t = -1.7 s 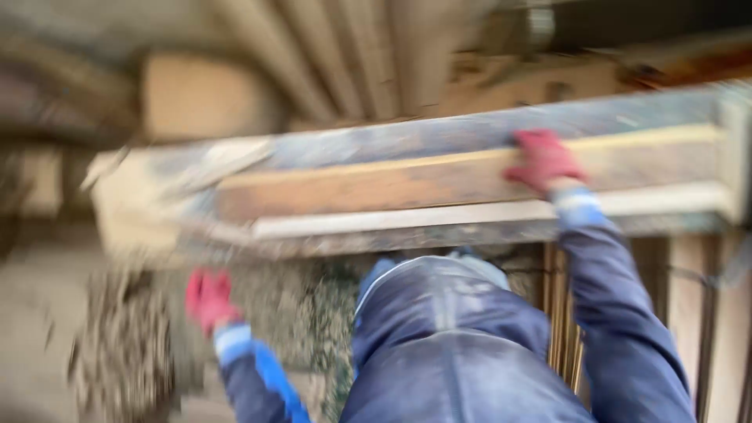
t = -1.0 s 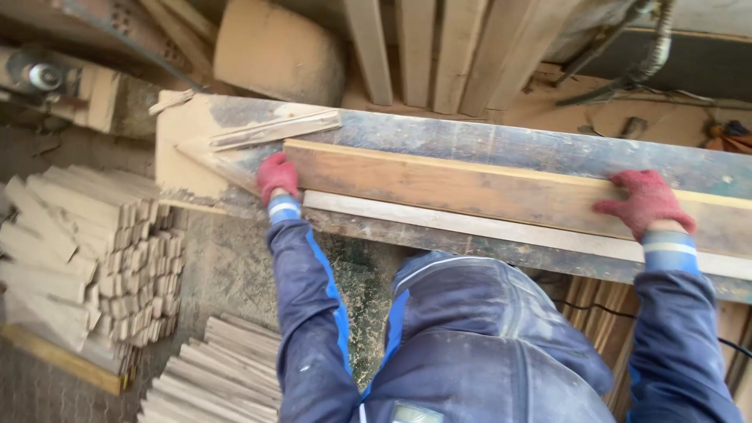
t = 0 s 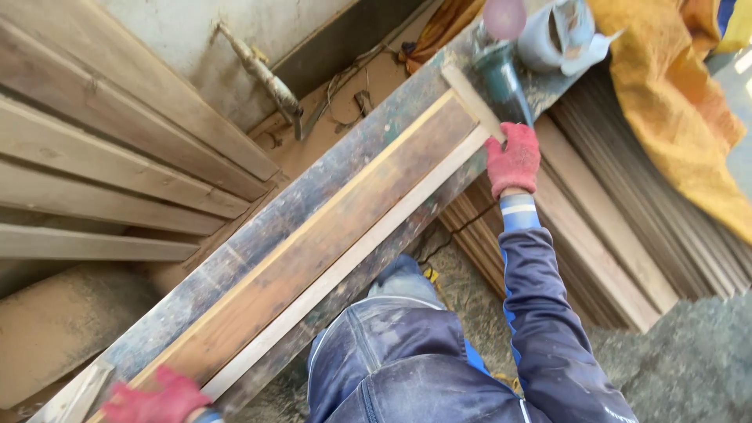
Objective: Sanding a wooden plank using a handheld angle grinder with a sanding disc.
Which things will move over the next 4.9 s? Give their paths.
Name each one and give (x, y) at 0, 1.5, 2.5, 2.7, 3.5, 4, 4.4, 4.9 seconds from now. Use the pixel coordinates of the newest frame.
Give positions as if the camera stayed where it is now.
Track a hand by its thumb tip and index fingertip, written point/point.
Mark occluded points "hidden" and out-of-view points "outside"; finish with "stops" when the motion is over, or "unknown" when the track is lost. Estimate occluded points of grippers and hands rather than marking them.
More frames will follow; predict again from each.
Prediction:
long brown wooden plank: (305, 250) (286, 285) stops
teal and silver angle grinder: (503, 82) (352, 254) (357, 276) (360, 275) (316, 300) (272, 354) (282, 344) (300, 312)
left hand: (180, 346)/(143, 355) (343, 371)/(323, 323) (291, 402)/(315, 376) (294, 404)/(321, 374) outside outside outside (244, 420)/(248, 392)
right hand: (485, 143)/(499, 129) (327, 422)/(329, 343) outside/(328, 407) outside/(334, 394) outside outside outside outside

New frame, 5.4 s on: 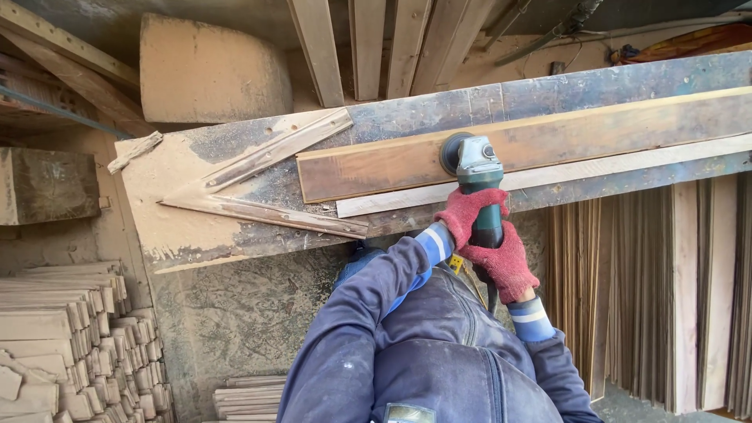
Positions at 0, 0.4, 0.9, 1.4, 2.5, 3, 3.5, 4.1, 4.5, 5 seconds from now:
teal and silver angle grinder: (478, 183) (453, 184) (409, 189) (347, 196) (358, 192) (358, 189) (357, 193) (523, 168) (451, 171) (349, 197)
left hand: (500, 194)/(487, 190) (478, 191)/(464, 190) (438, 193)/(427, 193) (371, 192)/(367, 190) (379, 191)/(379, 191) (376, 188)/(377, 188) (375, 186)/(378, 185) (547, 176)/(530, 173) (478, 175)/(464, 176) (368, 193)/(370, 193)
right hand: (457, 250)/(482, 236) (434, 251)/(460, 231) (403, 262)/(426, 234) (355, 265)/(377, 225) (373, 259)/(392, 220) (367, 261)/(389, 222) (378, 255)/(394, 218) (498, 232)/(521, 218) (442, 244)/(463, 219) (370, 262)/(385, 225)

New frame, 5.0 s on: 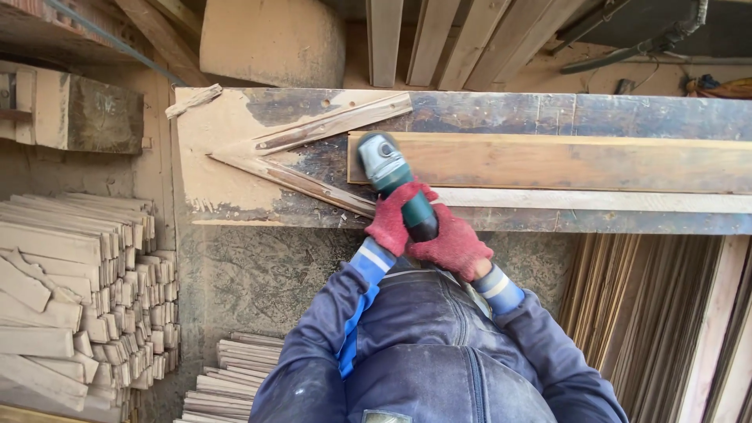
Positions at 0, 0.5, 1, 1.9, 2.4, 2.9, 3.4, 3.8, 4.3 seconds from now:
teal and silver angle grinder: (396, 182) (510, 184) (567, 191) (555, 198) (452, 198) (390, 198) (473, 202) (416, 197) (492, 176)
left hand: (417, 182)/(418, 181) (536, 193)/(527, 191) (592, 207)/(573, 203) (588, 213)/(566, 208) (491, 206)/(474, 205) (412, 194)/(411, 196) (509, 213)/(495, 210) (442, 196)/(439, 198) (520, 184)/(509, 183)
right hand: (406, 251)/(425, 216) (495, 250)/(518, 223) (532, 257)/(556, 241) (525, 261)/(549, 245) (451, 267)/(472, 235) (405, 263)/(423, 224) (461, 273)/(484, 247) (422, 264)/(443, 219) (488, 245)/(507, 216)

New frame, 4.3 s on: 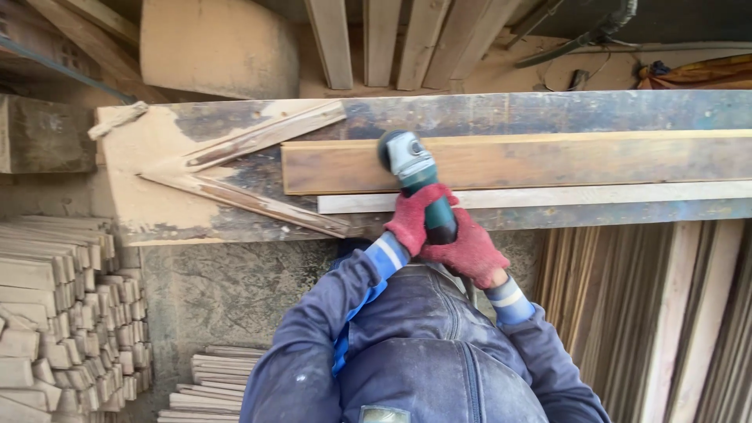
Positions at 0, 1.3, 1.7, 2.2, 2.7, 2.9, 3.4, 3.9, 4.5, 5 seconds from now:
teal and silver angle grinder: (419, 181) (337, 184) (355, 187) (350, 184) (361, 186) (390, 182) (376, 185) (465, 179) (520, 169) (531, 166)
left hand: (446, 188)/(439, 187) (357, 180)/(359, 179) (376, 183)/(377, 184) (374, 179)/(378, 182) (390, 179)/(389, 181) (418, 183)/(417, 182) (400, 180)/(399, 181) (492, 185)/(481, 184) (547, 177)/(535, 177) (573, 172)/(551, 171)
right hand: (417, 251)/(439, 220) (363, 250)/(377, 208) (368, 256)/(384, 212) (368, 250)/(386, 210) (381, 251)/(400, 213) (398, 250)/(418, 213) (395, 248)/(411, 209) (462, 247)/(483, 218) (519, 230)/(532, 206) (529, 229)/(540, 206)

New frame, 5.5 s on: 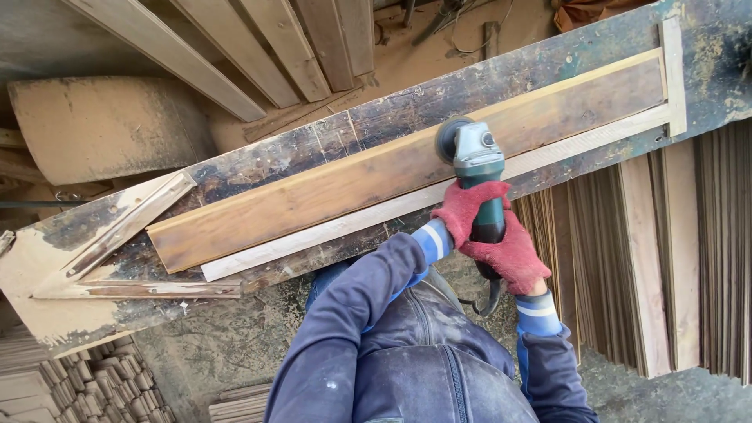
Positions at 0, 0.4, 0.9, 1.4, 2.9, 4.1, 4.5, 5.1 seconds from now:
teal and silver angle grinder: (479, 176) (386, 193) (356, 200) (482, 180) (394, 212) (453, 185) (356, 213) (236, 263)
left hand: (504, 188)/(492, 183) (418, 200)/(408, 196) (385, 202)/(386, 196) (510, 192)/(492, 186) (427, 220)/(413, 214) (476, 196)/(463, 189) (384, 221)/(376, 216) (263, 265)/(267, 257)
right hand: (458, 249)/(480, 225) (387, 268)/(408, 229) (373, 266)/(385, 220) (459, 251)/(482, 226) (393, 282)/(415, 243) (424, 253)/(451, 231) (335, 289)/(365, 256) (231, 343)/(262, 283)

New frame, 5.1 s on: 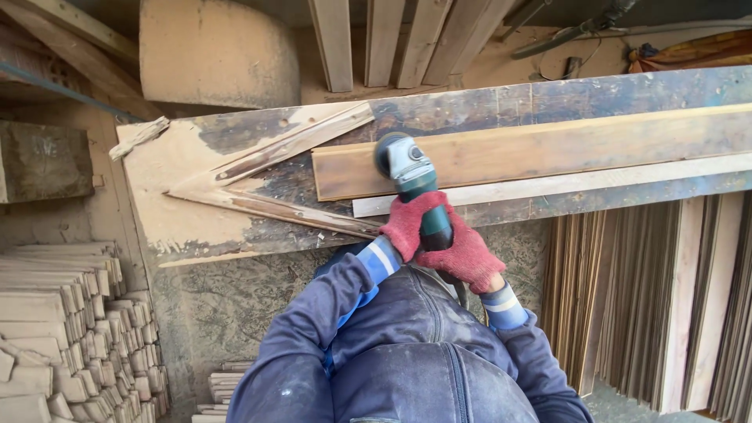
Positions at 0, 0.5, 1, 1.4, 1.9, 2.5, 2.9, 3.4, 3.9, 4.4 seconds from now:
teal and silver angle grinder: (417, 187) (360, 200) (547, 178) (565, 174) (442, 182) (351, 206) (496, 183) (523, 189) (387, 205) (381, 211)
left hand: (451, 193)/(436, 191) (383, 196)/(381, 196) (572, 191)/(555, 184) (590, 188)/(567, 182) (476, 186)/(460, 184) (381, 199)/(375, 203) (521, 195)/(505, 189) (545, 202)/(526, 195) (419, 208)/(407, 206) (415, 209)/(404, 209)
right hand: (409, 261)/(434, 213) (382, 266)/(394, 215) (530, 242)/(551, 206) (539, 237)/(559, 217) (434, 254)/(452, 222) (372, 273)/(385, 229) (475, 251)/(498, 212) (493, 256)/(515, 232) (391, 282)/(412, 220) (391, 284)/(410, 223)

